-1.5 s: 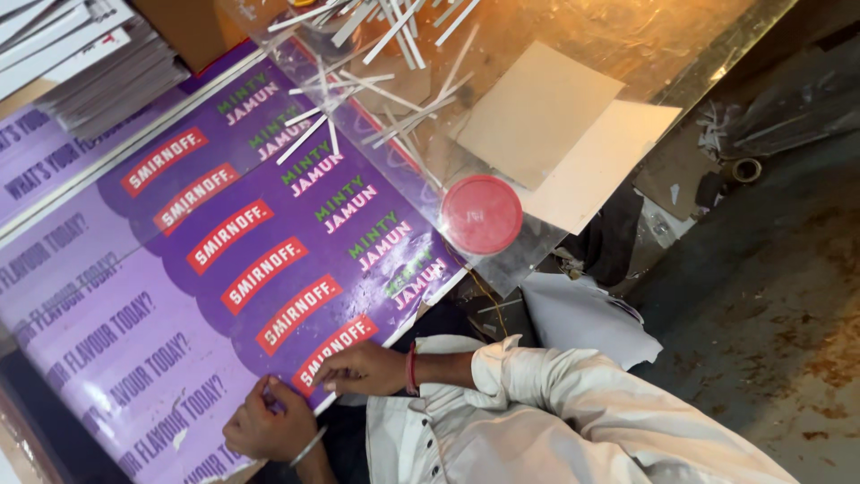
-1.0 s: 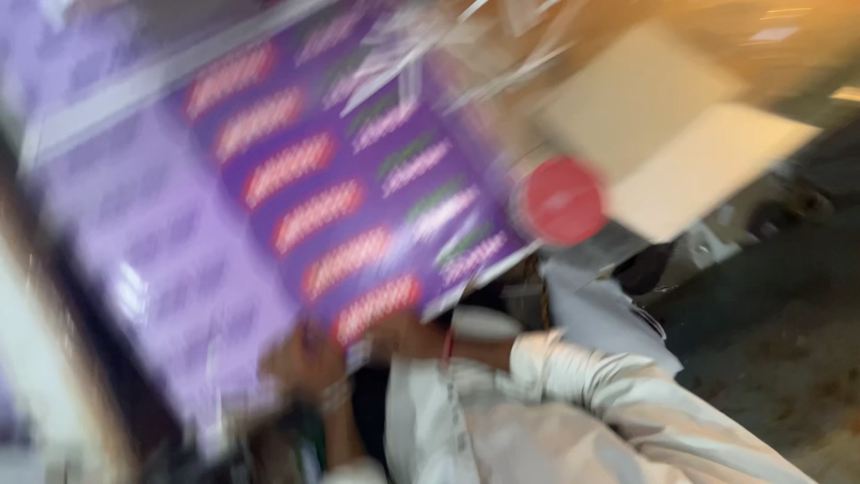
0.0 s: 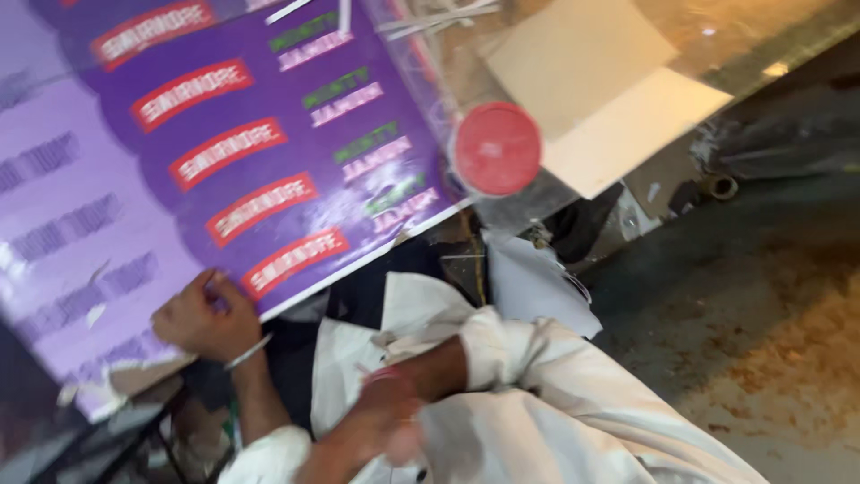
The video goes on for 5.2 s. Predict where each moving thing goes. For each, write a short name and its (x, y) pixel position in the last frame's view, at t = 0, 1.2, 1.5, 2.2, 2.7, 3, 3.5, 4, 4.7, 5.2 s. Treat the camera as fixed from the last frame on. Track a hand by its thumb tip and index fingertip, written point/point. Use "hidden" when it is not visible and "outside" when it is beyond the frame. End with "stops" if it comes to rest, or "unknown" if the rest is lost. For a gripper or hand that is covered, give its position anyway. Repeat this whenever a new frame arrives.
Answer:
left hand: (215, 282)/(215, 281) outside (29, 51)/(50, 85) (50, 73)/(71, 110) (65, 79)/(63, 118) (68, 84)/(62, 119) stops
right hand: (328, 462)/(303, 474) (23, 35)/(49, 60) (28, 34)/(49, 67) (62, 59)/(79, 84) (70, 68)/(52, 70) (75, 73)/(56, 71) (86, 81)/(66, 79) (87, 81)/(70, 82) stops

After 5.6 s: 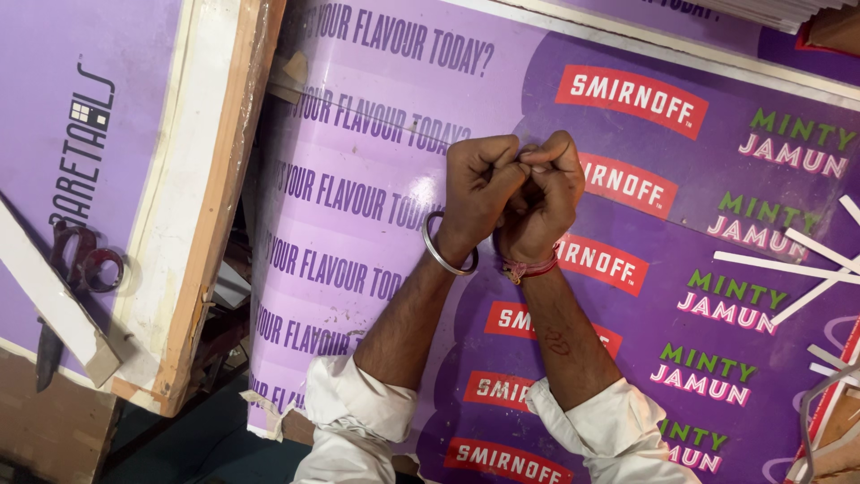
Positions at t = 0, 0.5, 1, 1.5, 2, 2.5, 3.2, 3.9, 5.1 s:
left hand: (521, 160)/(492, 188) (519, 163)/(490, 186) (521, 163)/(492, 188) (520, 166)/(492, 189) (520, 166)/(491, 189) (519, 166)/(493, 190) (519, 166)/(491, 190) (519, 165)/(493, 189) (572, 230)/(557, 220)
right hand: (542, 164)/(532, 166) (540, 166)/(535, 168) (541, 167)/(534, 167) (542, 168)/(534, 170) (541, 168)/(534, 170) (541, 165)/(535, 170) (540, 166)/(535, 170) (541, 166)/(535, 170) (580, 243)/(572, 220)

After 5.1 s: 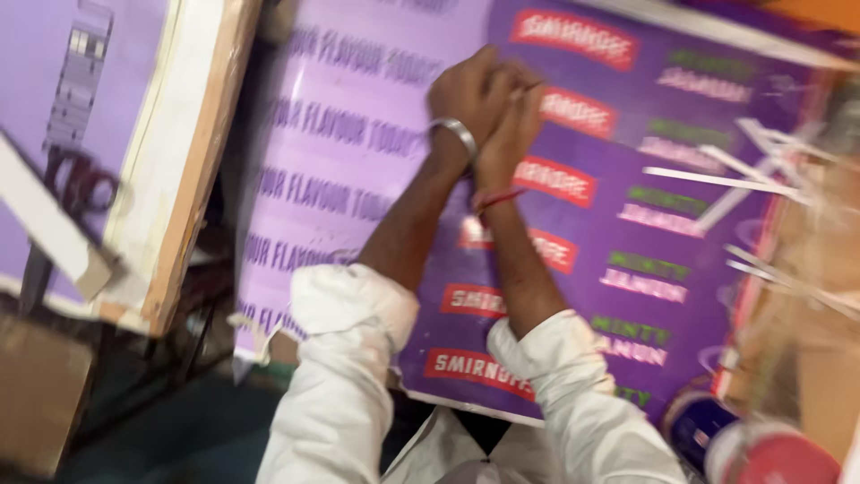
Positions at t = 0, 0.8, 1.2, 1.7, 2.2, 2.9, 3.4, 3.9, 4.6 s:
long grey two-panel cover board with white paper border: hidden outside outside outside outside (556, 311) (428, 202) (438, 182) (434, 203)
left hand: (505, 67)/(494, 68) (510, 201)/(491, 147) (514, 237)/(497, 182) (505, 250)/(490, 201) (522, 291)/(537, 249) (288, 296)/(275, 250) (167, 182)/(131, 146) (442, 155)/(435, 80) (515, 207)/(491, 145)
right hand: (515, 87)/(507, 71) (486, 250)/(487, 220) (529, 400)/(531, 392) (753, 439)/outside (643, 460)/(660, 457) (612, 296)/(645, 136) (551, 181)/(556, 107) (543, 159)/(543, 99) (532, 178)/(522, 141)

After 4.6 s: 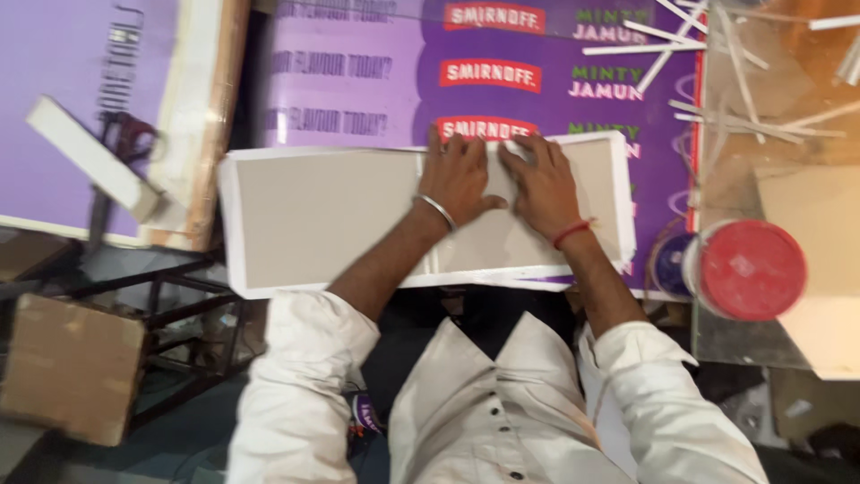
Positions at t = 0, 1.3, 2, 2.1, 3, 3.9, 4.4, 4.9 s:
left hand: (499, 205)/(471, 155) (456, 200)/(452, 128) (369, 219)/(351, 167) (347, 225)/(325, 163) (383, 215)/(344, 162) (458, 193)/(425, 146) (329, 215)/(271, 202) (378, 302)/(371, 305)
right hand: (510, 181)/(496, 148) (474, 195)/(485, 150) (378, 204)/(365, 160) (378, 206)/(369, 160) (380, 201)/(370, 161) (453, 192)/(459, 150) (443, 205)/(459, 154) (457, 219)/(446, 147)

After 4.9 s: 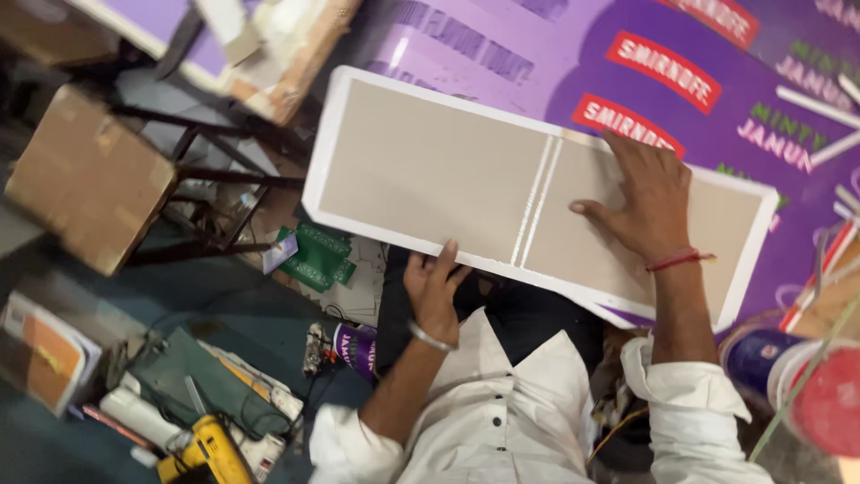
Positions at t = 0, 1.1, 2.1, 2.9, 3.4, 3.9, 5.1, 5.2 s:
long grey two-panel cover board with white paper border: (537, 202) (475, 88) (497, 164) (504, 168) (497, 175) (489, 168) (516, 174) (520, 172)
right hand: (572, 211)/(605, 134) (426, 192)/(424, 180) (608, 153)/(632, 124) (583, 167)/(614, 122) (478, 145)/(497, 98) (454, 146)/(475, 91) (491, 141)/(496, 95) (491, 145)/(501, 95)

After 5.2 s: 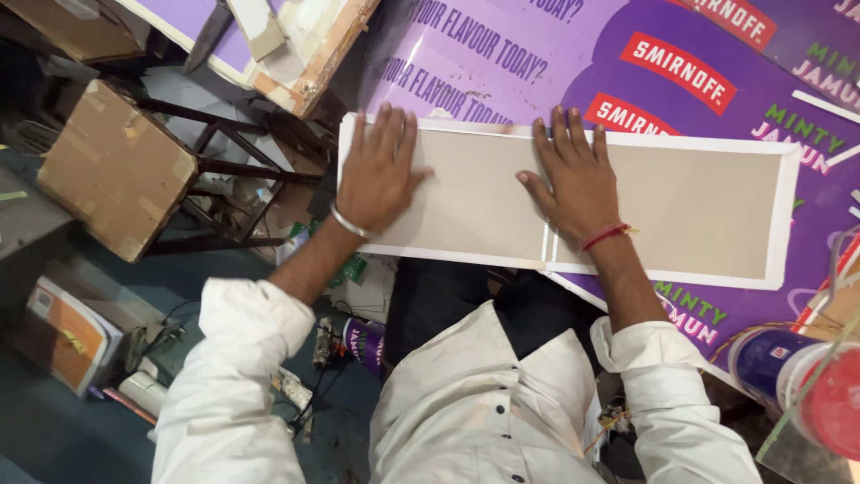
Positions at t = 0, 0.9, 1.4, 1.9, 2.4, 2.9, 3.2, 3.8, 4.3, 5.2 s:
long grey two-panel cover board with white paper border: (556, 199) (566, 196) (566, 210) (574, 210) (561, 215) (565, 197) (587, 207) (604, 210) (603, 207) (585, 205)
left hand: (434, 170)/(411, 116) (455, 180)/(404, 121) (485, 184)/(430, 127) (567, 205)/(533, 139) (556, 209)/(526, 144) (457, 274)/(462, 277) (448, 251)/(437, 245) (476, 298)/(479, 299) (485, 297)/(493, 308) (486, 310)/(494, 318)
right hand: (526, 170)/(538, 121) (539, 173)/(572, 125) (686, 159)/(754, 135) (690, 151)/(767, 135) (706, 144)/(785, 128) (705, 143)/(798, 104) (584, 253)/(634, 177) (544, 291)/(530, 263) (530, 299)/(529, 305) (584, 275)/(587, 274)

